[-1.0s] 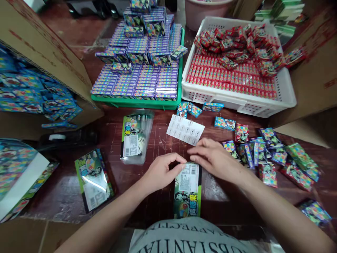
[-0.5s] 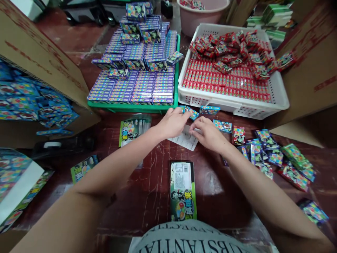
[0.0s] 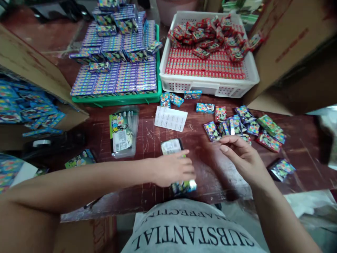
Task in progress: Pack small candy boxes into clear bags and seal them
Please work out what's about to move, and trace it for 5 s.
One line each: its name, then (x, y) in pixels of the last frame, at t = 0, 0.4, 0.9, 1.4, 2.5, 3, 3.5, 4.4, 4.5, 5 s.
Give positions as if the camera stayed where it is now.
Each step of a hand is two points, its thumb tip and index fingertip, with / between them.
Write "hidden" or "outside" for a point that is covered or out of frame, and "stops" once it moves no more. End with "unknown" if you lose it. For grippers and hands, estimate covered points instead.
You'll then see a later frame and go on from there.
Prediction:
clear bag with green printed card: (178, 167) (208, 174) (196, 182) (196, 183) (196, 192) (103, 176) (65, 190) (59, 191) (59, 191) (65, 198)
clear bag with green printed card: (82, 163) (82, 163) (82, 163) (82, 163) (82, 163) (82, 163) (82, 163) (82, 163) (82, 163) (95, 184)
clear bag with green printed card: (123, 132) (123, 132) (123, 132) (123, 132) (123, 132) (123, 132) (123, 137) (163, 179) (160, 186) (164, 182)
left hand: (173, 184)/(195, 183) (216, 166)/(201, 134) (190, 156)/(192, 156) (195, 157)/(194, 155) (198, 165)/(197, 162) (117, 189)/(95, 160) (58, 195)/(91, 185) (163, 181)/(169, 164) (156, 196)/(163, 169) (58, 195)/(92, 180)
right hand: (223, 148)/(222, 143) (225, 162)/(243, 139) (209, 163)/(215, 142) (210, 159)/(220, 136) (203, 166)/(204, 158) (126, 165)/(126, 150) (126, 162)/(124, 159) (168, 164)/(164, 156) (167, 169)/(168, 163) (175, 174)/(170, 161)

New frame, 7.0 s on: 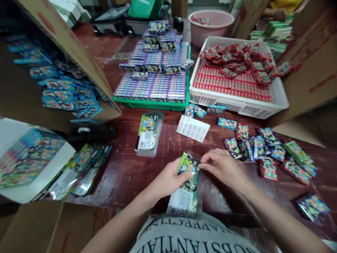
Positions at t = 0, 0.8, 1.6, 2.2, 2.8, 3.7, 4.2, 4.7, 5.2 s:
clear bag with green printed card: (185, 184) (177, 181) (193, 173) (193, 171) (193, 171) (193, 171) (203, 171) (207, 172) (215, 171)
small blue candy box: (227, 123) (227, 123) (227, 123) (232, 120) (233, 168) (237, 174) (254, 181) (236, 181) hidden
small purple candy box: (233, 148) (233, 148) (233, 148) (232, 145) (252, 180) (246, 180) (262, 193) (242, 185) (237, 184)
left hand: (193, 170)/(194, 161) (186, 183)/(188, 168) (191, 158)/(186, 145) (229, 127)/(235, 117) (238, 179)/(243, 146) (214, 179)/(247, 161) (210, 183)/(223, 165) (209, 186)/(222, 164) (215, 186)/(226, 162)
right hand: (200, 164)/(204, 165) (198, 166)/(196, 168) (201, 158)/(198, 157) (237, 155)/(231, 135) (259, 193)/(263, 173) (239, 192)/(248, 161) (250, 195)/(268, 174) (241, 202)/(252, 171) (276, 189)/(290, 168)

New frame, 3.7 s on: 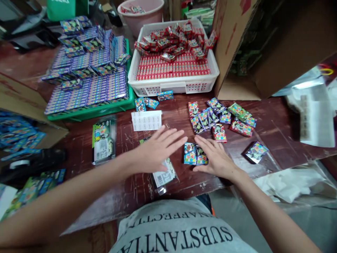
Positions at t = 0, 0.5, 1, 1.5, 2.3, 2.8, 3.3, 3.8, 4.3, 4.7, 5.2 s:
clear bag with green printed card: (160, 169) (164, 162) (168, 162) (171, 158) (171, 155) (171, 155) (171, 155) (171, 155) (172, 159) stops
small blue candy box: (190, 153) (199, 154) (187, 160) hidden hidden hidden hidden hidden hidden hidden hidden
small purple candy box: (202, 155) (212, 162) (197, 161) (194, 162) (194, 162) (194, 162) (194, 162) (194, 162) hidden hidden hidden
small red candy box: (219, 133) (219, 133) (219, 133) (219, 133) (223, 147) (215, 153) (213, 157) (212, 154) (202, 154) (199, 164) (195, 161)
small green candy box: (240, 112) (240, 112) (240, 112) (240, 112) (243, 147) (233, 156) (233, 147) (226, 155) (213, 160) (209, 167) (205, 165)
left hand: (168, 166)/(186, 140) (164, 171)/(172, 151) (168, 175)/(176, 149) (174, 172)/(179, 146) (221, 152)/(231, 134) (215, 163)/(222, 136) (213, 166)/(215, 139) (204, 179)/(206, 139) (176, 172)/(180, 147) (176, 176)/(184, 151) (177, 173)/(182, 149)
right hand: (195, 168)/(195, 138) (201, 168)/(207, 144) (197, 177)/(197, 146) (220, 155)/(225, 132) (242, 149)/(248, 133) (229, 165)/(231, 137) (226, 146)/(235, 138) (227, 172)/(226, 137) (206, 168)/(206, 145) (201, 179)/(196, 154) (211, 178)/(204, 154)

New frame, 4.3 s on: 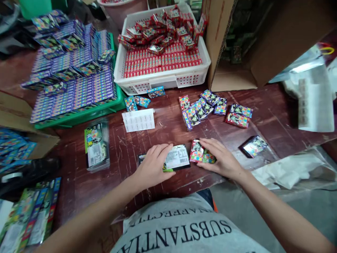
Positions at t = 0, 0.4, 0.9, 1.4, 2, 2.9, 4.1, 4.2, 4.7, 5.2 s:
clear bag with green printed card: (165, 160) (167, 161) (167, 159) (168, 155) (163, 177) (159, 169) (150, 171) (150, 171) (148, 172) (151, 174)
white sticker sheet: (138, 120) (138, 120) (138, 120) (138, 120) (138, 120) (138, 120) (138, 120) (136, 125) (144, 126) (140, 125)
small red candy box: (197, 151) (194, 162) (190, 159) hidden hidden hidden hidden hidden hidden hidden
small green candy box: (209, 157) (204, 164) (201, 162) (188, 149) hidden hidden hidden hidden hidden hidden
left hand: (172, 171)/(174, 146) (173, 176)/(179, 150) (174, 172)/(177, 147) (176, 169)/(171, 142) (157, 157)/(158, 148) (155, 145)/(157, 147) (144, 154)/(145, 153) (143, 154)/(145, 153) (138, 144)/(135, 141) (142, 150)/(145, 146)
right hand: (202, 165)/(201, 142) (198, 177)/(191, 152) (208, 175)/(199, 151) (195, 168)/(191, 142) (176, 152)/(174, 142) (164, 144)/(168, 145) (133, 131)/(132, 128) (125, 119)/(123, 113) (127, 123)/(130, 124) (143, 140)/(137, 131)

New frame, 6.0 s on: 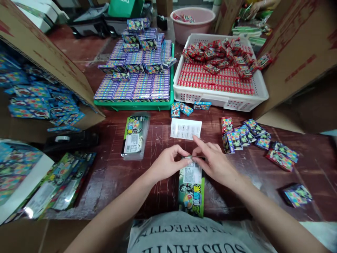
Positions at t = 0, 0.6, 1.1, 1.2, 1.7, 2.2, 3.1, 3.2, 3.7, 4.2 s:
clear bag with green printed card: (191, 187) (188, 161) (188, 182) (188, 186) (190, 184) (193, 187) (171, 202) (150, 199) (52, 192) (54, 189)
left hand: (191, 162)/(188, 157) (170, 167)/(164, 155) (186, 171)/(180, 155) (184, 169)/(180, 160) (184, 160)/(185, 159) (189, 163)/(190, 160) (175, 175)/(175, 163) (156, 181)/(153, 162) (36, 187)/(45, 179) (58, 184)/(47, 178)
right hand: (194, 158)/(190, 137) (213, 156)/(231, 140) (201, 164)/(210, 144) (201, 167)/(204, 147) (201, 164)/(209, 140) (206, 161)/(212, 137) (184, 169)/(184, 163) (164, 162)/(167, 157) (91, 187)/(87, 167) (87, 179)/(86, 156)

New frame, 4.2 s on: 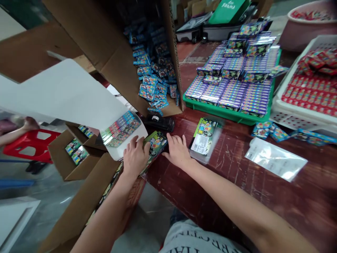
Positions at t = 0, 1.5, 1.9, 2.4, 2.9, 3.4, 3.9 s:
clear bag with green printed card: (150, 149) (169, 152) (169, 152) hidden hidden hidden hidden
clear bag with green printed card: (205, 138) (279, 231) (289, 222) (284, 220) stops
small blue candy box: (315, 137) (315, 137) (315, 137) (315, 137) (315, 137) (315, 137) (328, 132)
left hand: (151, 146)/(145, 138) (303, 247)/(297, 225) (308, 222)/(294, 197) (304, 195)/(336, 174) outside outside (332, 140)/(332, 134)
right hand: (163, 152)/(167, 134) outside/(335, 240) (314, 216)/(302, 213) outside outside outside outside

